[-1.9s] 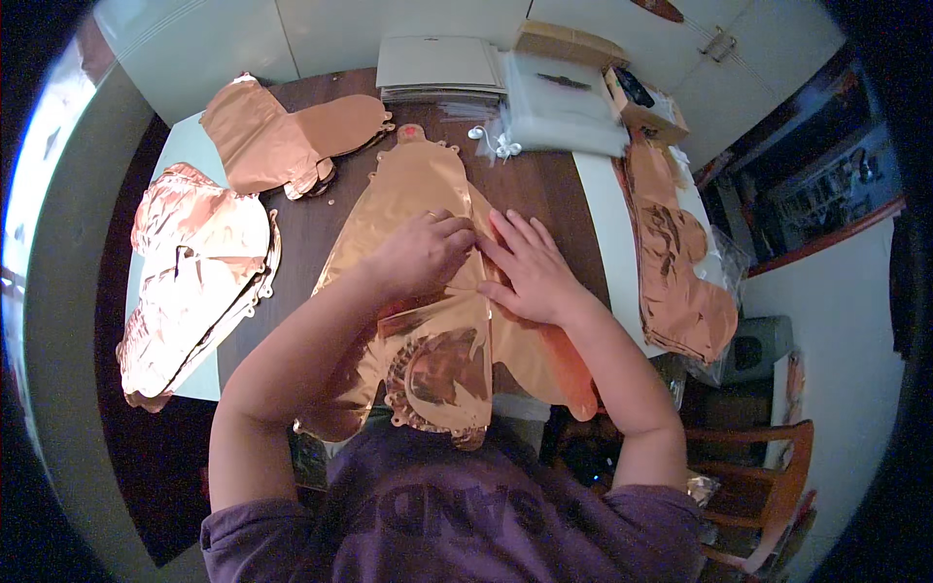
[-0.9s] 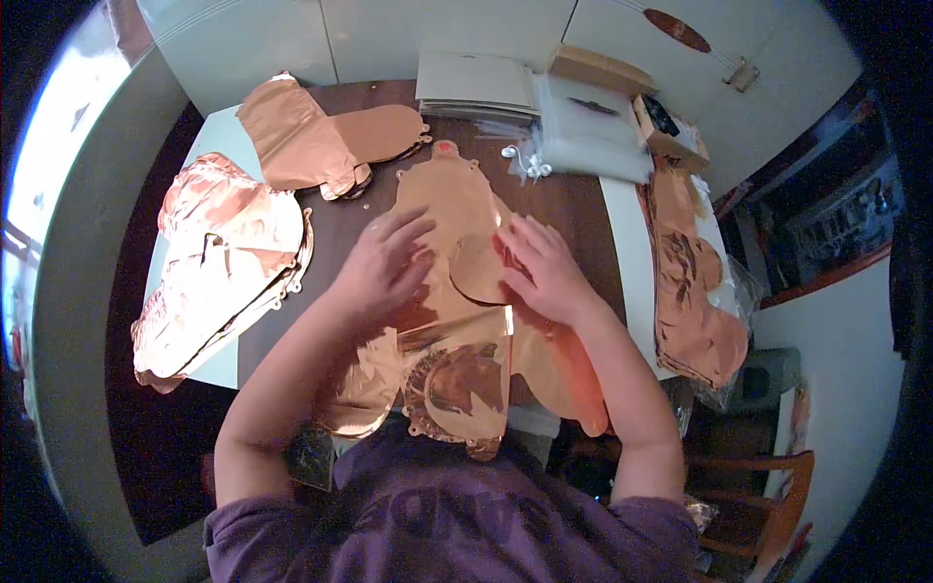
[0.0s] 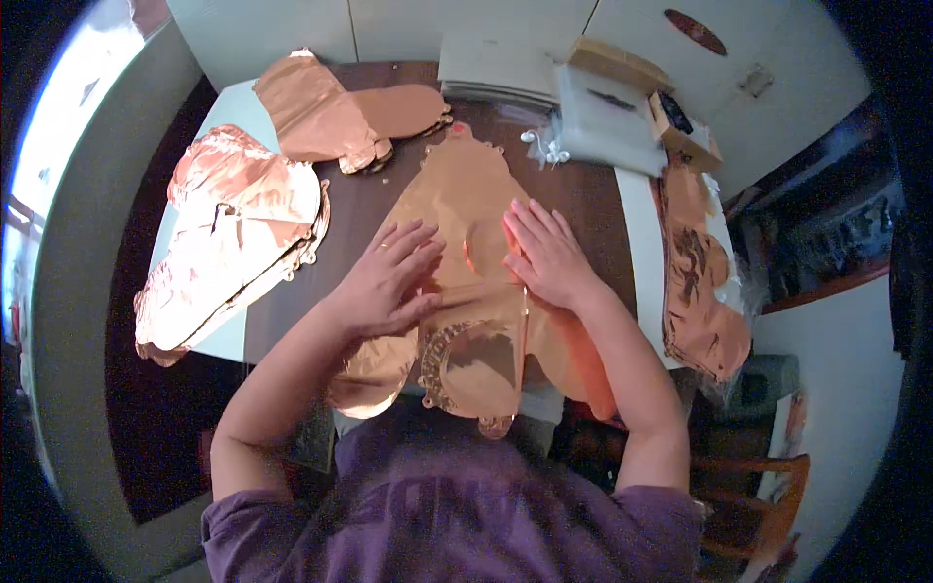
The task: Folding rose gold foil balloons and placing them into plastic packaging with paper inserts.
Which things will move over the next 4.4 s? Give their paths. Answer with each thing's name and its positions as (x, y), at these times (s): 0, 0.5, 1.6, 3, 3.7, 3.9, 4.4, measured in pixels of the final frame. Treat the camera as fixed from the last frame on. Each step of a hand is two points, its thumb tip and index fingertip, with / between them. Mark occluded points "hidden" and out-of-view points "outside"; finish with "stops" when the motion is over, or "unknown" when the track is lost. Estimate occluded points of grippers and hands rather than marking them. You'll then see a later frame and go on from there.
left hand: (431, 299)/(434, 240) (460, 333)/(459, 259) (452, 322)/(454, 261) (399, 298)/(398, 240) (475, 318)/(484, 252) (471, 325)/(480, 260) (470, 323)/(478, 258)

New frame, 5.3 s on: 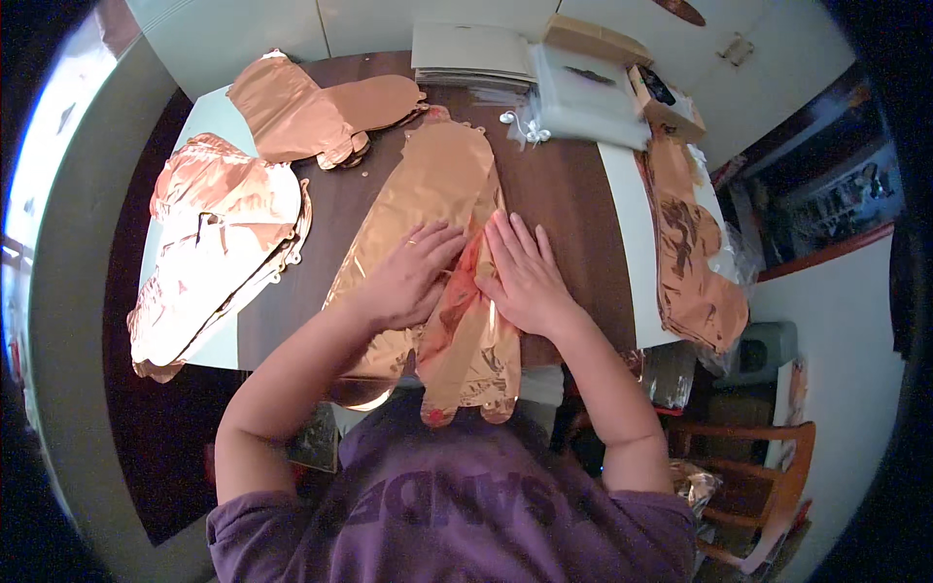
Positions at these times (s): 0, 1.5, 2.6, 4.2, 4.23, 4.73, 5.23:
left hand: (452, 290)/(462, 233) (495, 212)/(501, 178) (343, 400)/(349, 406) (435, 288)/(428, 227) (436, 288)/(428, 227) (438, 249)/(421, 190) (471, 296)/(444, 227)
right hand: (480, 278)/(494, 222) (471, 334)/(483, 268) (488, 302)/(496, 243) (434, 379)/(426, 336) (431, 377)/(426, 332) (430, 402)/(428, 348) (498, 306)/(498, 262)

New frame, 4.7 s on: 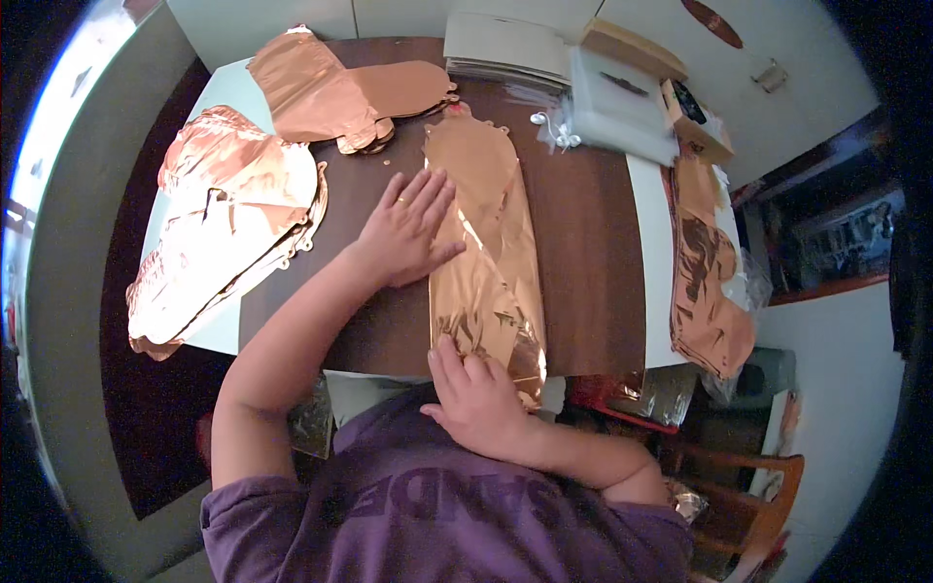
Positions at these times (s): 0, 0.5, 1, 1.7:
rose gold foil letter balloon bundle: (485, 259) (486, 260) (488, 248) (486, 238)
left hand: (457, 246)/(445, 184) (486, 298)/(465, 225) (488, 305)/(467, 231) (489, 310)/(473, 237)
right hand: (435, 402)/(439, 347) (513, 310)/(517, 265) (532, 109)/(538, 94) (504, 78)/(511, 75)

